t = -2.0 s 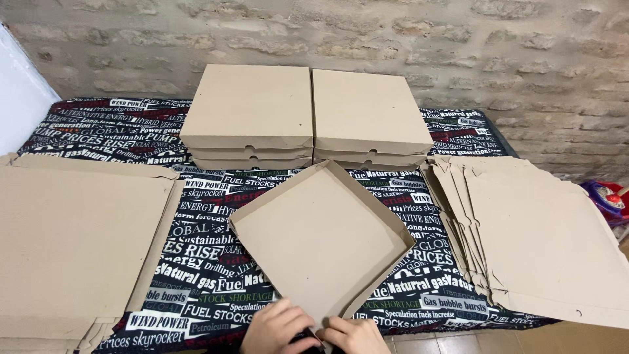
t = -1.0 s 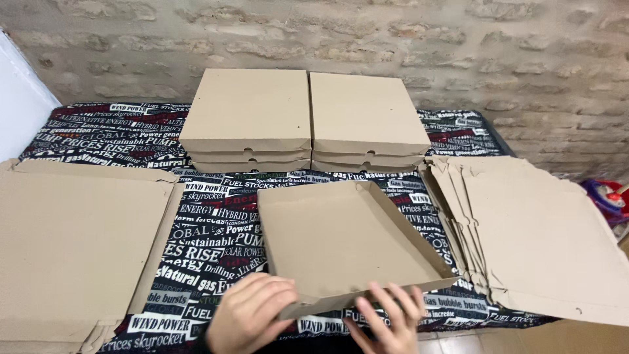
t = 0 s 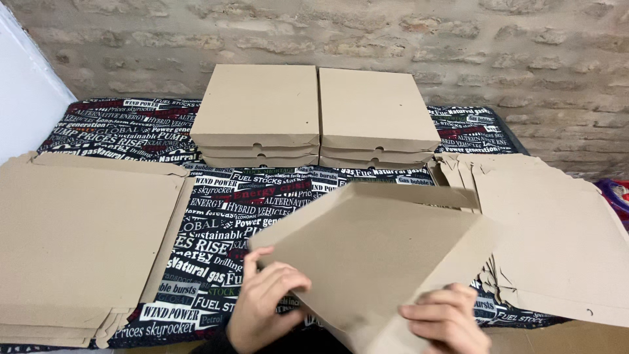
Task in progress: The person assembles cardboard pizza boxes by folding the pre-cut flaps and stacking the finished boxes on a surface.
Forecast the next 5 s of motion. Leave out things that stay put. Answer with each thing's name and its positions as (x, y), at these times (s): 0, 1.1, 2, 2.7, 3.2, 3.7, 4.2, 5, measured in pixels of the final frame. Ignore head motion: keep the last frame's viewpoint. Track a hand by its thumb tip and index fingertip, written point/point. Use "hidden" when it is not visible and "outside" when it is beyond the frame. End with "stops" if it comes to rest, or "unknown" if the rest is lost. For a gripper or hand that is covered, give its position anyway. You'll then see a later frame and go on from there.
cardboard pizza box base: (374, 258) (361, 239) (365, 250) (384, 265) (383, 261) (397, 291) (306, 274) (43, 249)
left hand: (304, 302)/(307, 287) (310, 303)/(306, 300) (254, 283)/(243, 269) (290, 316)/(288, 302) (311, 332)/(301, 329) (281, 293)/(295, 278) (183, 275)/(184, 256) (49, 299)/outside
right hand: (423, 331)/(411, 325) (348, 299)/(337, 293) (450, 302)/(491, 279) (399, 321)/(401, 287) (412, 315)/(410, 320) (468, 322)/(462, 323) (488, 267)/(489, 261) (450, 269)/(477, 244)

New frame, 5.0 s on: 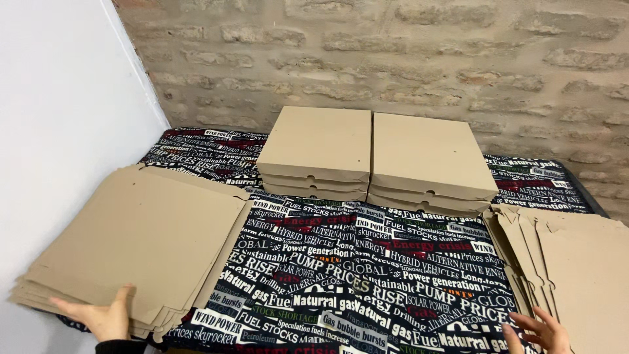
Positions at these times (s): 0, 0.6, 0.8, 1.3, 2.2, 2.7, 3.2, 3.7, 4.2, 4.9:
cardboard pizza box base: (138, 241) (171, 232) stops
cardboard pizza box lid: (318, 141) (318, 141) (322, 139) (307, 176) (384, 263) (408, 309) (406, 258) (410, 261) (406, 262) (407, 267)
left hand: (128, 285)/(49, 300) (273, 177)/(248, 161) (278, 167)/(257, 162) (257, 198)/(243, 194) (307, 300)/(302, 264) (304, 268)/(309, 248) (327, 292)/(321, 285) (349, 326)/(341, 280) (333, 307)/(331, 295) (346, 319)/(343, 322)
right hand: (502, 328)/(535, 304) (374, 197)/(385, 173) (366, 188)/(379, 168) (366, 187)/(367, 193) (461, 317)/(453, 303) (503, 300)/(511, 275) (480, 305)/(532, 272) (405, 323)/(398, 317) (409, 324)/(404, 322) (411, 333)/(410, 329)

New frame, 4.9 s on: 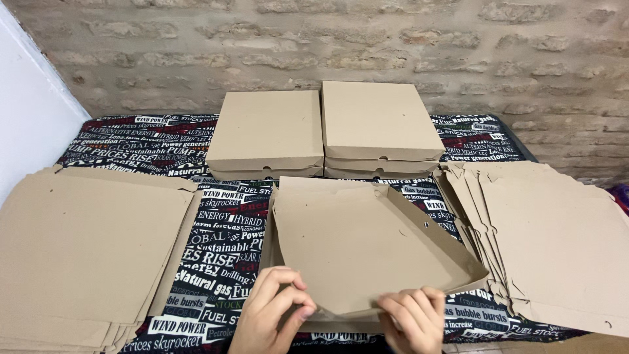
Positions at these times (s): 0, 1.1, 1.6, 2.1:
cardboard pizza box lid: (364, 248) (365, 247) (378, 258) (383, 262)
left hand: (310, 306)/(308, 308) (271, 294)/(287, 284) (324, 323)/(312, 318) (327, 334)/(321, 319)
right hand: (377, 304)/(375, 300) (393, 307)/(404, 298) (385, 309)/(376, 296) (418, 328)/(411, 320)

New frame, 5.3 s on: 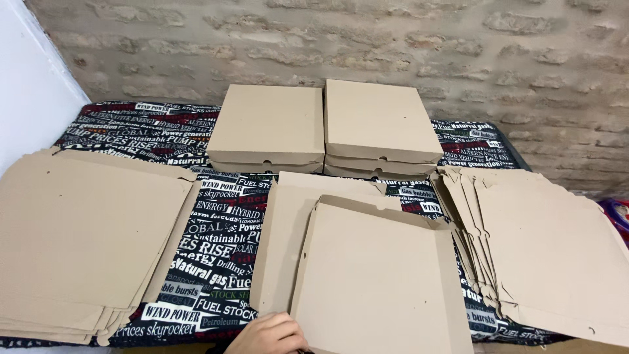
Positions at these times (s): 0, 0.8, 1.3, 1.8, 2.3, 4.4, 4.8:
cardboard pizza box lid: (378, 285) (373, 276) (390, 251) (409, 260) (414, 264) (575, 258) (564, 251)
left hand: (306, 348)/(303, 348) (315, 210)/(315, 193) (288, 200)/(312, 179) (296, 252)/(294, 242) (322, 284)/(318, 280) unknown

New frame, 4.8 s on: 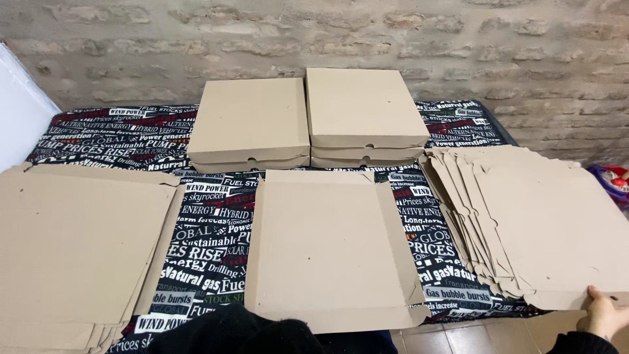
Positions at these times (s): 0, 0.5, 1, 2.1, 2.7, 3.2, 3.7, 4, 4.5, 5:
cardboard pizza box lid: (550, 226) (539, 219) (526, 211) stops
cardboard pizza box base: (330, 249) (330, 249) (330, 249) (332, 244) (366, 283) (189, 178) (41, 261) (49, 246) stops
cardboard pizza box lid: (363, 104) (363, 104) (363, 104) (363, 104) (363, 104) (363, 104) (363, 104) (363, 104) (364, 102) (382, 127)
right hand: (593, 282)/(621, 289) (594, 256)/(606, 277) (533, 267)/(546, 254) (368, 325)/(374, 293) (425, 337)/(409, 309) (450, 274)/(483, 269) (423, 260)/(457, 223) (436, 177)/(449, 157) (430, 115)/(422, 121) (441, 153)/(441, 152)

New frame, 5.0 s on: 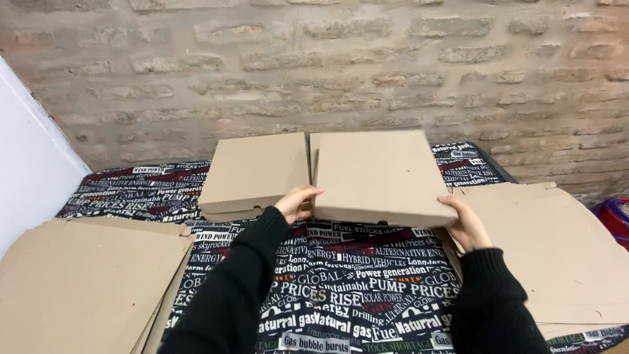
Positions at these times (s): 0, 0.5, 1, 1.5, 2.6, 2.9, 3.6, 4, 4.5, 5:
cardboard pizza box lid: (378, 174) (335, 264) (316, 262) (326, 261) (349, 263) (349, 264) (353, 294) (349, 274) (350, 274) (359, 298)
left hand: (324, 188)/(316, 189) (265, 307)/(258, 272) (237, 324)/(239, 290) (248, 305)/(240, 286) (294, 325)/(289, 327) (304, 339)/(303, 335) (231, 326)/(211, 310) outside/(299, 352) outside outside/(300, 333)
right hand: (437, 195)/(438, 194) (413, 300)/(411, 280) (401, 312)/(408, 272) (415, 293)/(430, 249) (353, 321)/(341, 308) (356, 331)/(333, 315) (497, 307)/(478, 309) (346, 341)/(344, 333) (354, 349)/(331, 338) outside/(382, 352)

